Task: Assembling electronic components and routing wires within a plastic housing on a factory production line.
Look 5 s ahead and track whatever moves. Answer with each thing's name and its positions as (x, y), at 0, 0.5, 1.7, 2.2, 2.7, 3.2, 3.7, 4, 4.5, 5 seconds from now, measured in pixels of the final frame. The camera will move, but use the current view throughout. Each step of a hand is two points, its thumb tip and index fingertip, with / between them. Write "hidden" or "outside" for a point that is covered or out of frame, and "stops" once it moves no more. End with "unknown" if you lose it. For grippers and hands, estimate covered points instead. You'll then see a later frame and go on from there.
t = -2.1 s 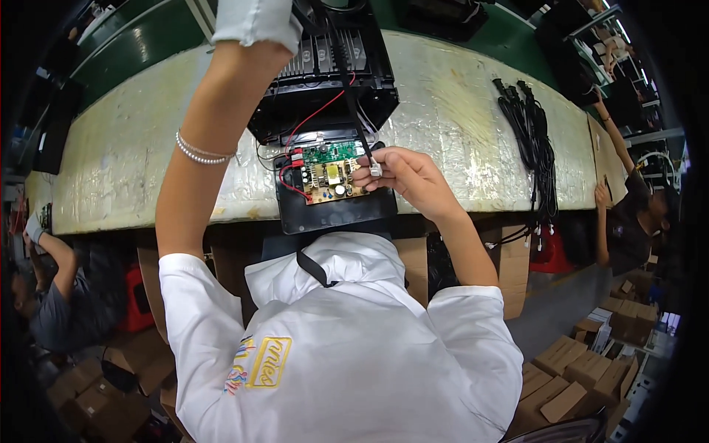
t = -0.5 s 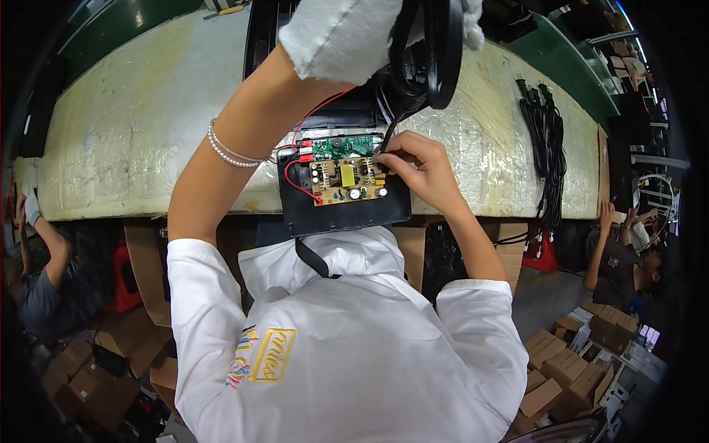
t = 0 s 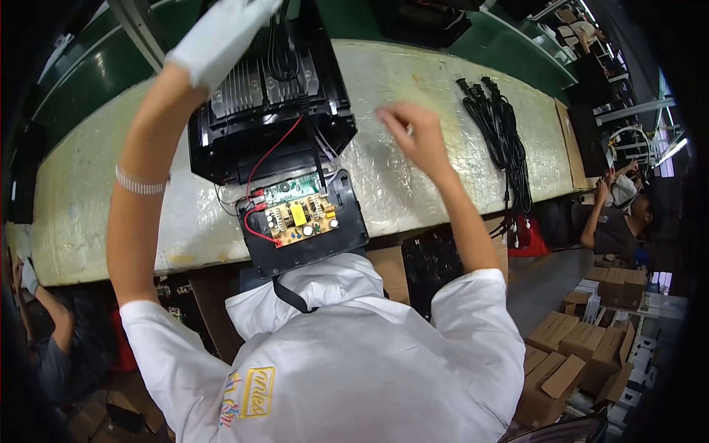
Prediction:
translucent cable tie: hidden hidden (345, 164) (336, 165) (340, 166) (324, 167) (341, 163) (339, 164) (343, 165) (346, 152)
left hand: outside (300, 176)/(301, 173) (316, 164)/(313, 164) (305, 172)/(299, 171) (304, 175)/(307, 169) (314, 171)/(309, 167) (314, 181)/(341, 160) (305, 182)/(335, 158) (312, 182)/(340, 158) (328, 171)/(346, 157)
right hand: (382, 118)/(379, 113) (384, 78)/(386, 75) (353, 163)/(351, 160) (351, 162)/(353, 158) (356, 169)/(356, 161) (340, 167)/(336, 158) (351, 167)/(351, 161) (349, 166)/(350, 161) stops

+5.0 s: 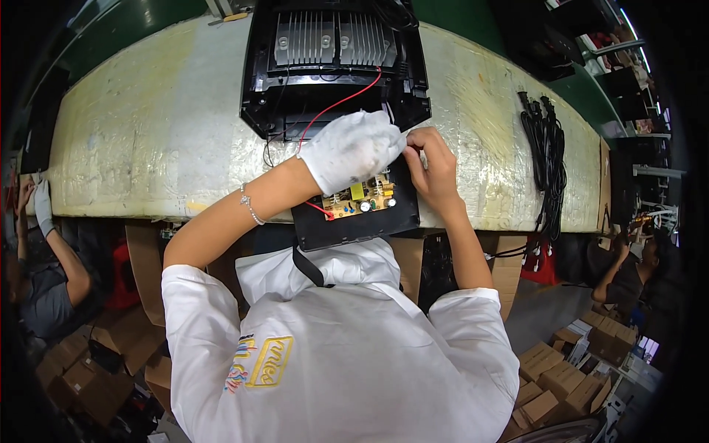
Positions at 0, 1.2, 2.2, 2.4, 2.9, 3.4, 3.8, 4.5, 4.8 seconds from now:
black cover panel with circuit board: (357, 199) (357, 199) (355, 209) (366, 197) (367, 182) (369, 179) (368, 178) (370, 187) (369, 184)
translucent cable tie: (404, 136) (424, 124) hidden hidden hidden hidden hidden hidden hidden
left hand: (382, 151)/(404, 142) (412, 135)/(389, 118) (345, 226)/(307, 184) (340, 206)/(321, 163) (342, 189)/(341, 162) (333, 180)/(328, 158) stops
right hand: (403, 147)/(408, 143) (425, 146)/(435, 145) (351, 153)/(357, 124) (344, 170)/(358, 125) (366, 136)/(298, 85) (368, 131)/(339, 77) (366, 133)/(348, 93) (354, 129)/(335, 90) (363, 140)/(358, 125)

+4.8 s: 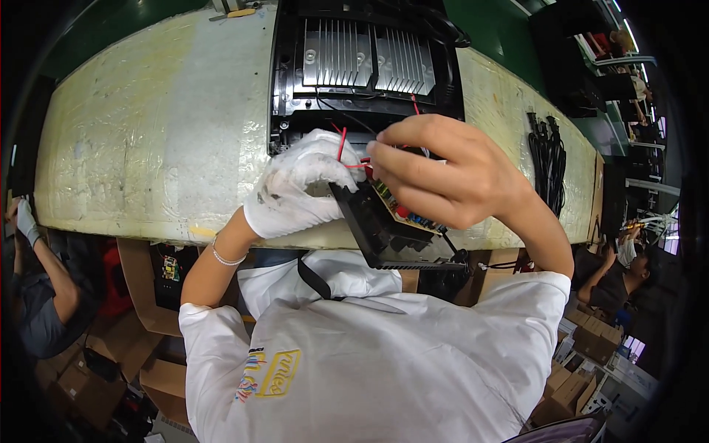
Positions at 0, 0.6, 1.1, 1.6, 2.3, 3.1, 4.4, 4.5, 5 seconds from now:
black plastic housing with heat sinks: (368, 66) (368, 66) (368, 66) (368, 66) (368, 66) (368, 66) outside outside outside
black cover panel with circuit board: (397, 224) (396, 222) (393, 225) (393, 224) (404, 224) (411, 117) outside outside outside
left hand: (354, 206)/(350, 188) (353, 205)/(349, 180) (354, 207)/(345, 181) (354, 200)/(350, 174) (355, 208)/(356, 189) (352, 91)/(284, 56) outside outside (49, 224)/(47, 220)
right hand: (395, 179)/(394, 166) (378, 167)/(369, 160) (414, 206)/(387, 194) (393, 169)/(375, 161) (407, 186)/(388, 178) (511, 108)/(538, 110) (449, 24)/(465, 25) (462, 30)/(477, 48) (155, 109)/(139, 75)

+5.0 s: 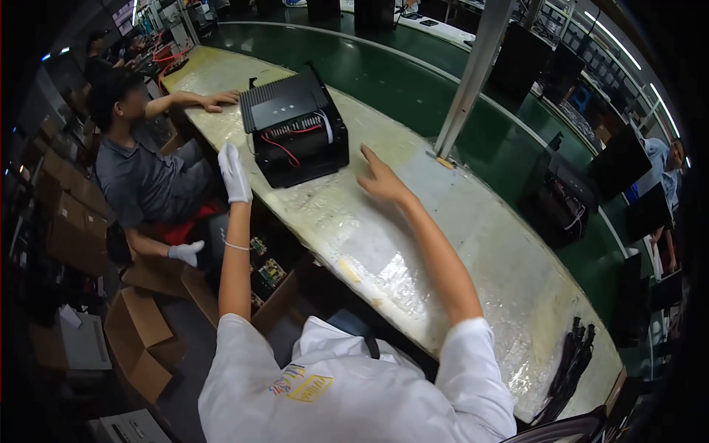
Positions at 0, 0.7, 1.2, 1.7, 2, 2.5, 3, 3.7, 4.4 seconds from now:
black plastic housing with heat sinks: (297, 135) (381, 251) (475, 243) (496, 240) stops
black cover panel with circuit board: (284, 102) (388, 233) (501, 215) (452, 335) (438, 316) (436, 326) stops
bundled black power cord: hidden hidden hidden hidden hidden (569, 376) (602, 380) (517, 251) (527, 254)
left hand: (231, 146)/(225, 141) (334, 218)/(339, 190) (479, 176)/(480, 163) (381, 304)/(390, 307) (374, 299)/(392, 298) (407, 281)/(415, 261) (417, 283)/(427, 277) (547, 198)/(548, 210) (574, 221)/(583, 245)
right hand: (359, 175)/(363, 145) (414, 318)/(425, 290) (504, 285)/(512, 265) (488, 353)/(494, 344) (457, 345)/(463, 338) (562, 374)/(573, 379) (588, 389)/(590, 391) (491, 327)/(468, 321) (465, 324)/(468, 323)

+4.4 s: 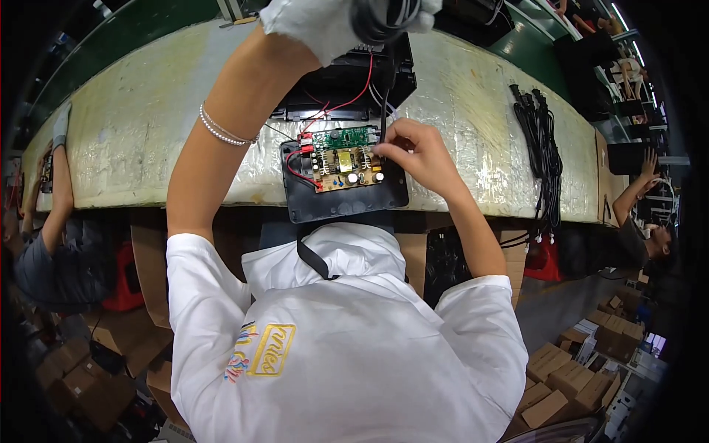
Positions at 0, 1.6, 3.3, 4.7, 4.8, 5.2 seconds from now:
bundled black power cord: (385, 22) outside stops
translucent cable tie: hidden hidden (367, 121) (401, 124) (405, 123) (407, 120)
left hand: outside (354, 3)/outside (355, 124)/(352, 123) (379, 133)/(403, 119) (388, 132)/(407, 121) (378, 124)/(387, 117)
right hand: (380, 150)/(384, 147) (447, 132)/(448, 128) (382, 143)/(379, 133) (402, 136)/(401, 131) (402, 135)/(401, 132) (419, 126)/(420, 125)

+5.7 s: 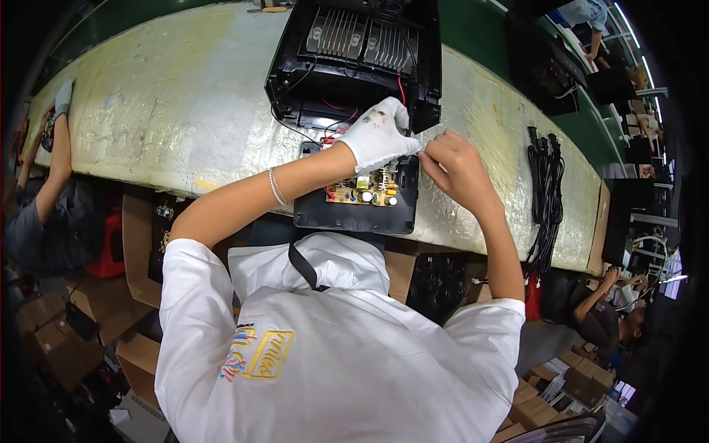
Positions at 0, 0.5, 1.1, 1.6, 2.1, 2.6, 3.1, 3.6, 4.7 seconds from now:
black cover panel with circuit board: (358, 188) (358, 188) (356, 198) (370, 181) (375, 189) (375, 186) (376, 188) (375, 187) (390, 153)
left hand: (420, 147)/(397, 126) (332, 230)/(335, 199) (308, 245)/(312, 244) (334, 178)/(331, 143) (331, 154)/(335, 138) (331, 159)/(334, 142) (333, 163)/(336, 149) (327, 159)/(332, 139) (333, 138)/(315, 97)
right hand: (427, 155)/(436, 157) (440, 159)/(452, 138) (337, 128)/(345, 119) (361, 127)/(356, 107) (368, 139)/(359, 129) (354, 122)/(353, 115) (370, 147)/(358, 134) (372, 131)/(353, 117) (445, 185)/(482, 171)

